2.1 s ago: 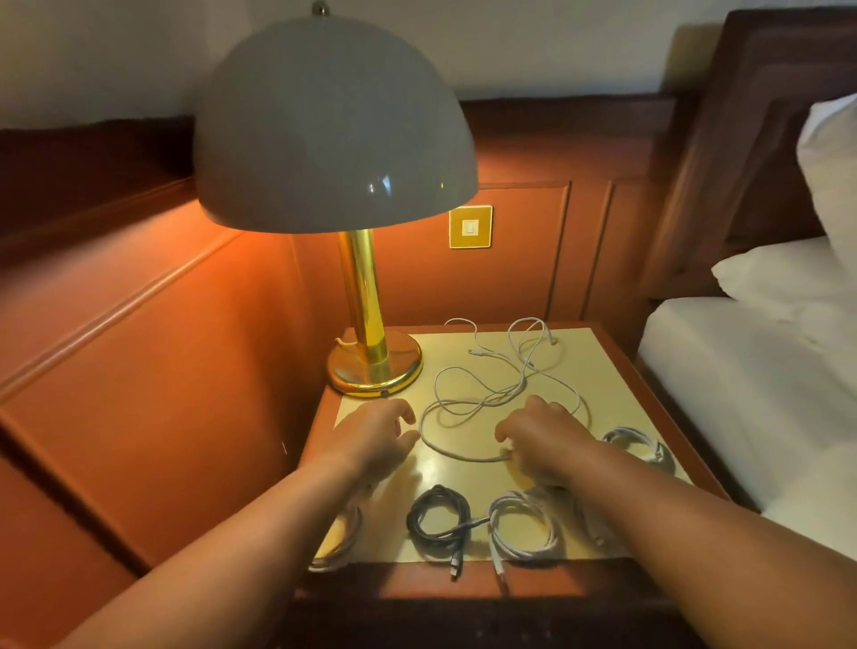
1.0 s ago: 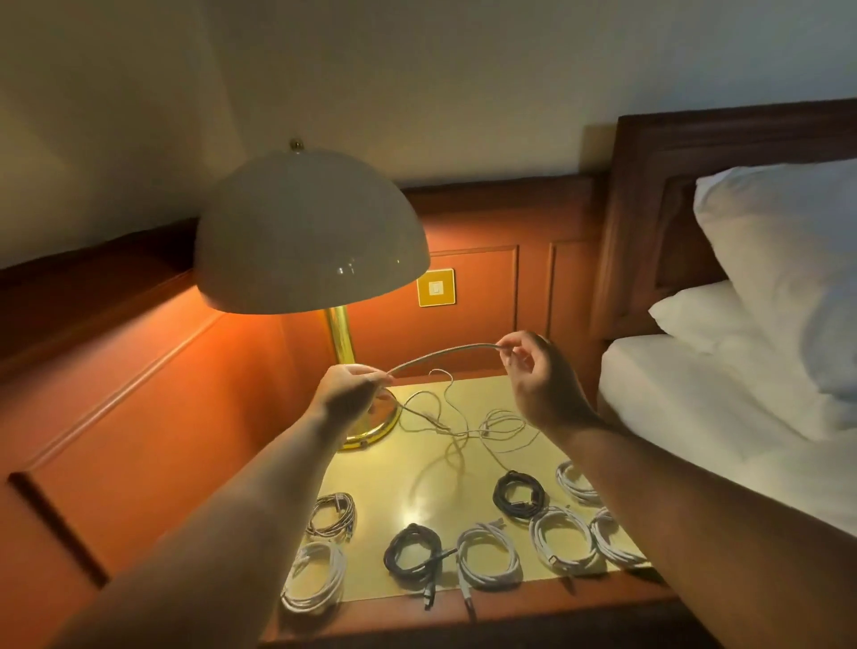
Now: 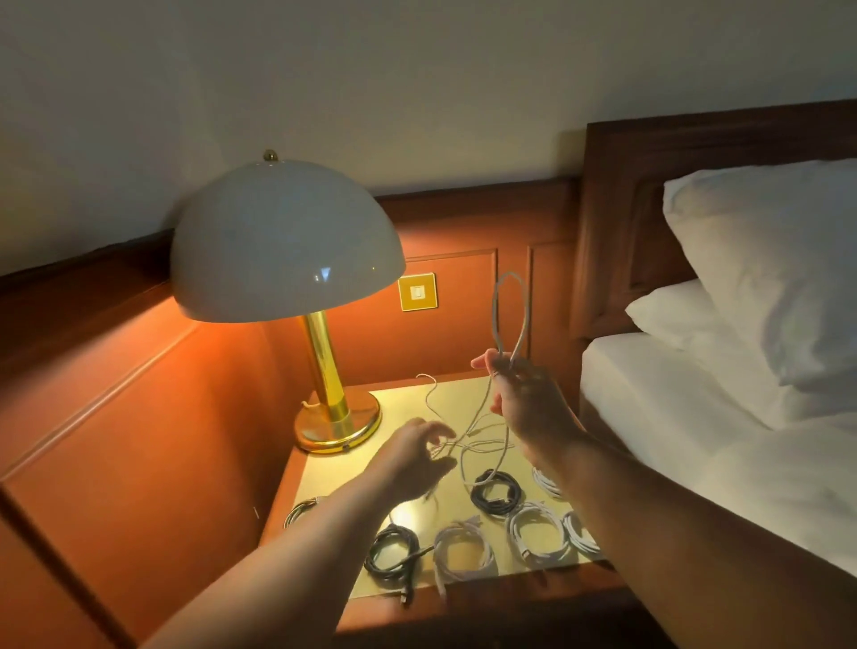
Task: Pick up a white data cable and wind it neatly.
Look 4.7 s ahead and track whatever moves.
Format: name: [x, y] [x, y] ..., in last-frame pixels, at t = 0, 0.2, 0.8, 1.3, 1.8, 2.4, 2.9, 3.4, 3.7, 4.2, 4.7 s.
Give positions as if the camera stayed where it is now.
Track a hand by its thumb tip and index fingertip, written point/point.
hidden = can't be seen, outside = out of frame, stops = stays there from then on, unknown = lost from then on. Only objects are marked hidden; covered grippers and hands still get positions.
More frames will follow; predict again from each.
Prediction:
white data cable: [506, 359] [531, 371] [528, 455] [494, 404] [542, 383] [577, 373] [521, 503] outside outside outside outside
left hand: [455, 456]/[457, 438] [445, 448]/[451, 448] [460, 424]/[463, 431] [468, 421]/[470, 444] [487, 410]/[472, 412] [472, 390]/[477, 411] unknown
right hand: [493, 350]/[474, 365] [532, 349]/[505, 372] [521, 402]/[513, 414] [492, 393]/[484, 422] [553, 350]/[522, 360] [590, 345]/[564, 364] [552, 567]/[553, 586] outside outside [474, 611]/outside outside

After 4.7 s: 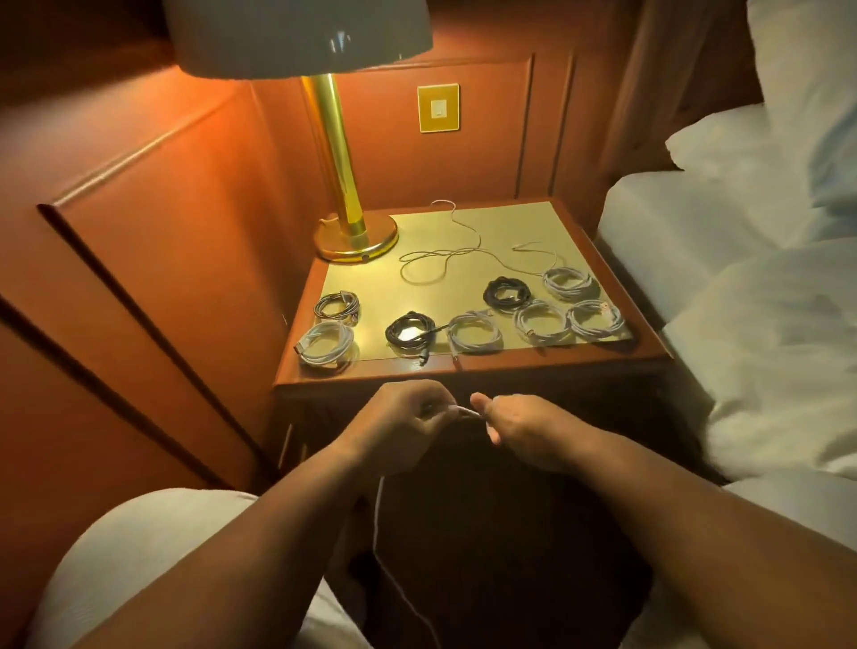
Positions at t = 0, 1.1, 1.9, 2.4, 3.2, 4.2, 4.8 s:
white data cable: [463, 412] [449, 387] [472, 365] [471, 399] [477, 387] [465, 377] [483, 371]
left hand: [458, 406]/[462, 410] [459, 379]/[456, 386] [478, 417]/[483, 426] [481, 377]/[476, 396] [453, 357]/[453, 358] [451, 356]/[454, 337] [451, 375]/[452, 352]
right hand: [469, 398]/[485, 438] [447, 359]/[459, 403] [445, 377]/[457, 387] [452, 342]/[488, 399] [474, 350]/[476, 362] [465, 339]/[459, 358] [494, 331]/[488, 347]

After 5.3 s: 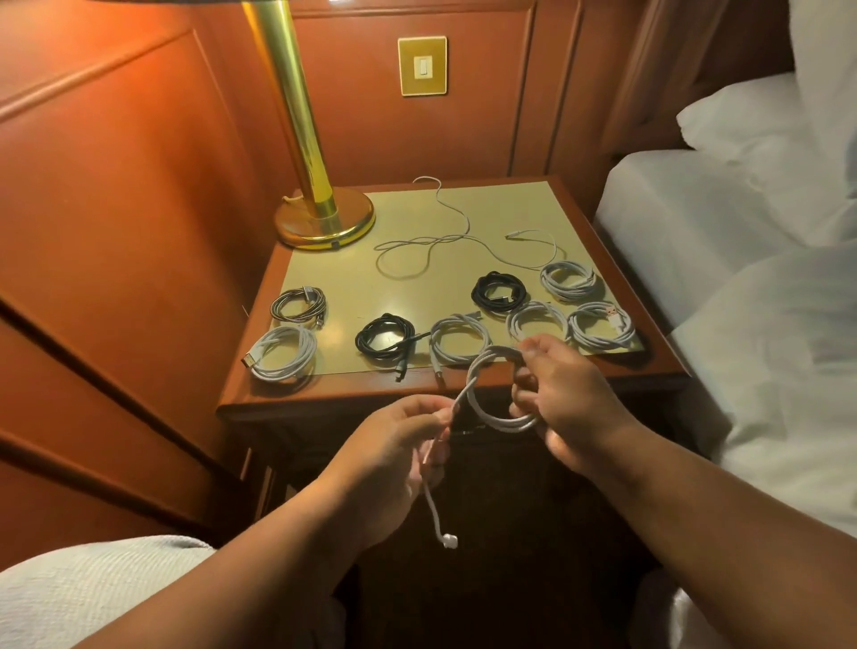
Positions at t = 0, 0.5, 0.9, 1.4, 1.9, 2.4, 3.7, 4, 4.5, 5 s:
white data cable: [498, 391] [453, 390] [435, 384] [458, 396] [492, 393] [471, 389] [451, 417] [444, 397] [434, 396] [427, 394]
left hand: [459, 423]/[470, 416] [434, 400]/[443, 388] [418, 383]/[403, 350] [449, 429]/[442, 363] [451, 421]/[470, 400] [436, 393]/[445, 402] [426, 400]/[440, 405] [417, 391]/[442, 397] [405, 380]/[433, 365] [403, 372]/[409, 349]
right hand: [528, 337]/[509, 358] [484, 363]/[451, 377] [461, 374]/[439, 388] [487, 383]/[467, 392] [525, 380]/[515, 388] [493, 402]/[476, 403] [445, 421]/[446, 439] [456, 391]/[452, 415] [443, 377]/[440, 389] [438, 379]/[432, 390]

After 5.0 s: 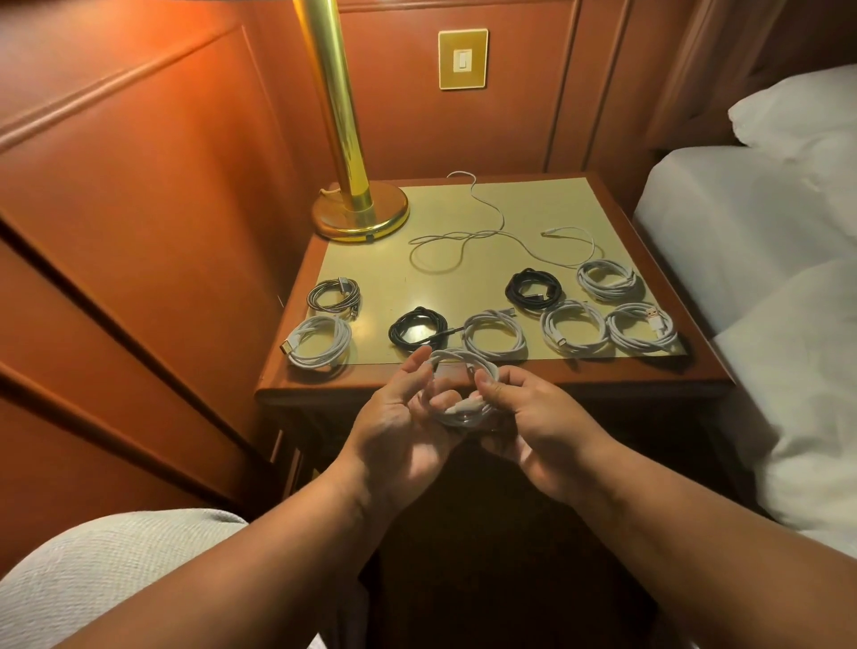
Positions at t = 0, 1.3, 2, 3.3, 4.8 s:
white data cable: [461, 388] [486, 409] [495, 400] [513, 441] [412, 291]
left hand: [439, 366]/[443, 343] [463, 377]/[463, 378] [465, 384]/[474, 380] [497, 429]/[502, 376] [409, 268]/[407, 265]
right hand: [473, 374]/[466, 385] [511, 414]/[471, 388] [480, 379]/[476, 375] [485, 449]/[503, 384] [462, 268]/[467, 272]

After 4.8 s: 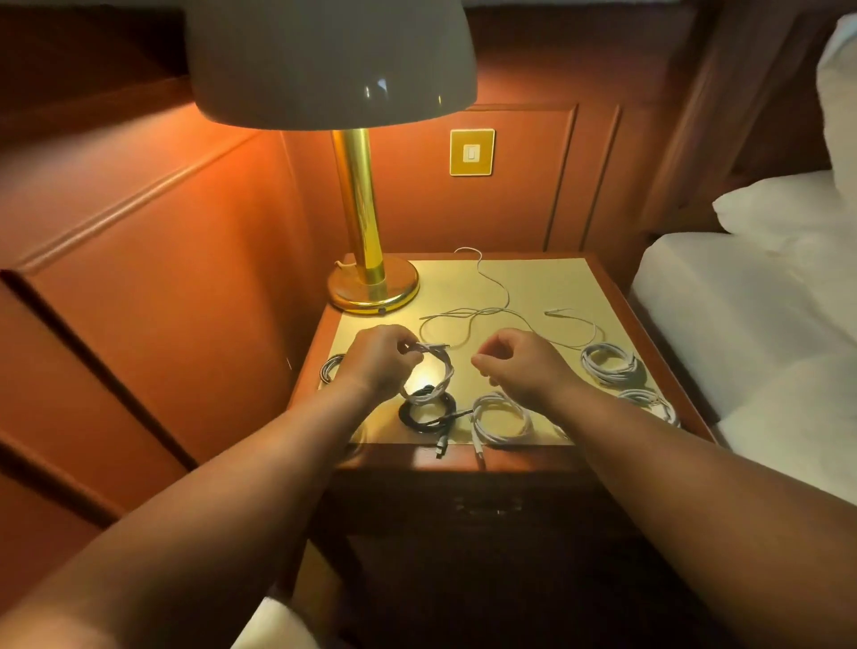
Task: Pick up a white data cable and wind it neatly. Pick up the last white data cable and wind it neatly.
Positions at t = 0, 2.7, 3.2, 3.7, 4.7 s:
thin white data cable: [493, 312] [657, 123] outside [506, 242] [487, 446]
left hand: [421, 349]/[419, 345] outside unknown
right hand: [473, 354]/[477, 357] [620, 205]/[630, 206] outside unknown

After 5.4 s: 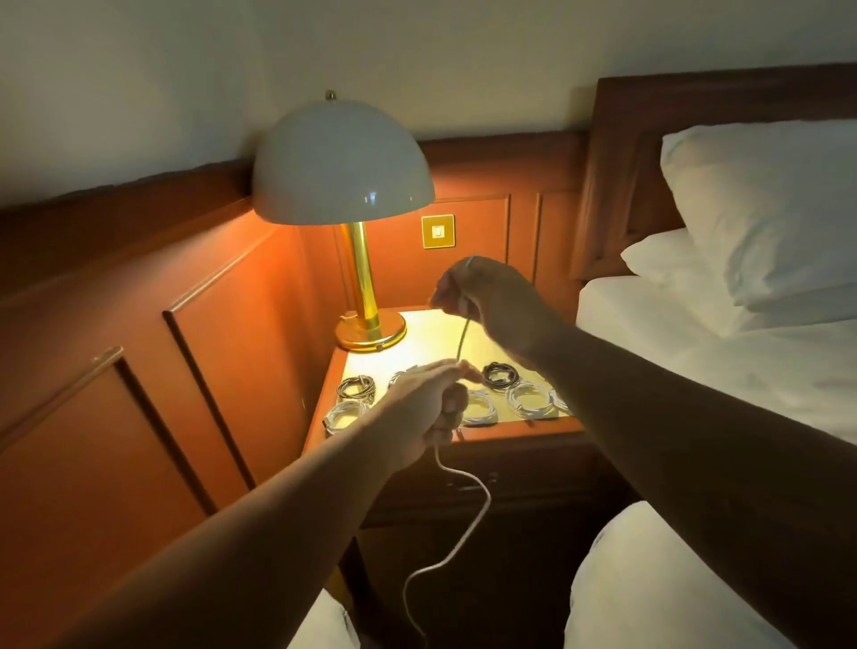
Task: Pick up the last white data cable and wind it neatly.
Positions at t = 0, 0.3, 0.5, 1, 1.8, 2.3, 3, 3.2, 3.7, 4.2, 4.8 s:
thin white data cable: [453, 381] [448, 414] [452, 444] [473, 426] [472, 450] [486, 423] [477, 451] [472, 443] [475, 415] [467, 443] [471, 448]
left hand: [462, 369]/[477, 386] [445, 410]/[447, 424] [453, 416]/[449, 424] [471, 439]/[486, 445] [474, 414]/[477, 432] [485, 445]/[501, 462] [471, 426]/[476, 432] [472, 426]/[486, 434] [482, 450]/[489, 464] [479, 448]/[476, 426] [468, 409]/[455, 437]
right hand: [461, 276]/[446, 296] [462, 397]/[465, 397] [449, 418]/[446, 453] [477, 380]/[451, 382] [471, 407]/[470, 431] [473, 396]/[455, 383] [471, 415]/[473, 432] [475, 406]/[464, 415] [459, 416]/[455, 428] [459, 418]/[466, 460] [468, 407]/[448, 434]

